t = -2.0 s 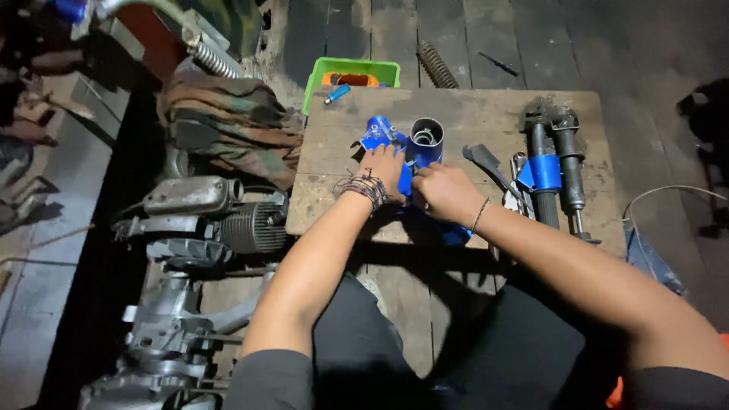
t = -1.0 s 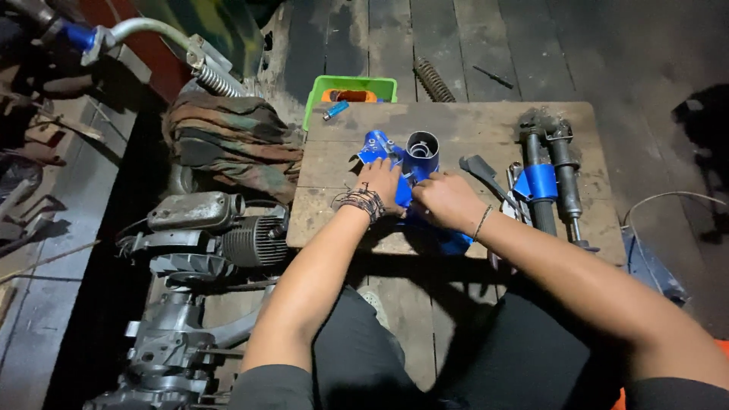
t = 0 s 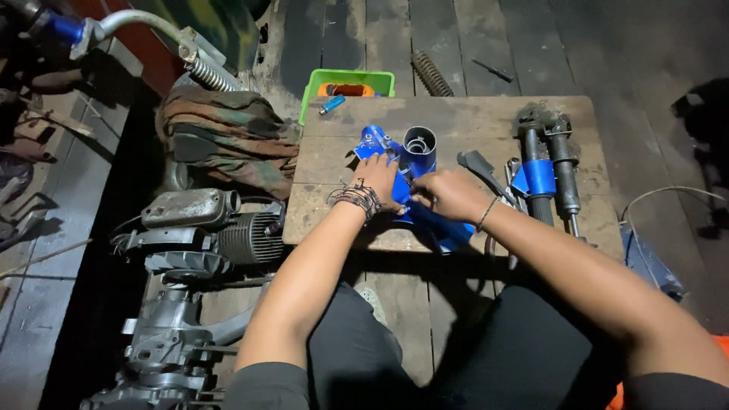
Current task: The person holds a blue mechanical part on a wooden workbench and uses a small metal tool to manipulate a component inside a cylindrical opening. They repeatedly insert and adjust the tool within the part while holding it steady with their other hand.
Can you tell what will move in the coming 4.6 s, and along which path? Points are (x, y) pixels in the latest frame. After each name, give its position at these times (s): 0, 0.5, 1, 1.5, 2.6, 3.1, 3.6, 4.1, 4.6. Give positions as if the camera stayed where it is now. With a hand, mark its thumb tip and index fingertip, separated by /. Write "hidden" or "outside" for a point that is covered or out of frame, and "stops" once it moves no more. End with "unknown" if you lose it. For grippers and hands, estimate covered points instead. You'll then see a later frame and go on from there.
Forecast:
right hand: (419, 197)/(418, 193) (416, 192)/(415, 190) (417, 194)/(419, 191) (420, 194)/(420, 189) (420, 178)/(422, 176) (420, 187)/(421, 182) (421, 197)/(424, 196) stops

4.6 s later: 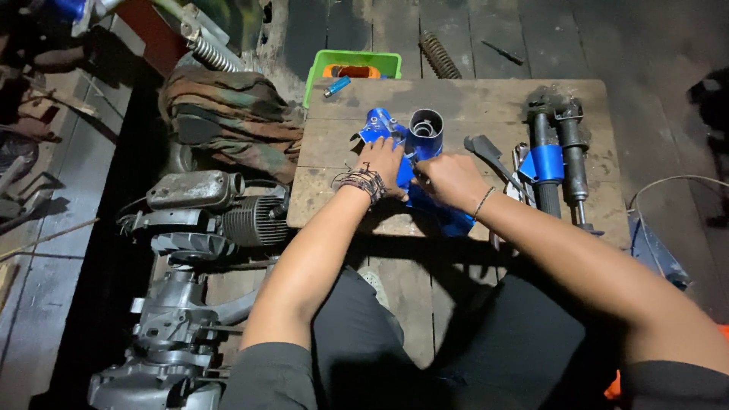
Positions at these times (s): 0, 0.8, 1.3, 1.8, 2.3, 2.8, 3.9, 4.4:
small metal hand tool: (413, 163) (416, 163) (416, 161) (426, 156) (421, 145) (417, 142) stops
right hand: (426, 183)/(431, 181) (428, 175)/(433, 172) (424, 170)/(428, 169) (433, 160)/(436, 156) (427, 149)/(427, 143) (424, 147)/(423, 142) (422, 156)/(423, 152) (422, 155)/(421, 152)

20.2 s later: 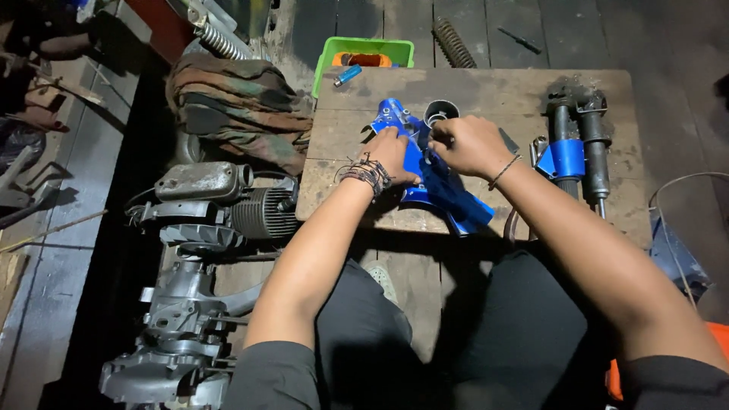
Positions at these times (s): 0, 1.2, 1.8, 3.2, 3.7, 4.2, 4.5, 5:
right hand: (436, 146)/(440, 144) (429, 145)/(431, 139) (432, 143)/(434, 138) (433, 144)/(432, 140) (436, 143)/(435, 137) (432, 145)/(430, 138) (434, 140)/(433, 132) (435, 137)/(434, 127)

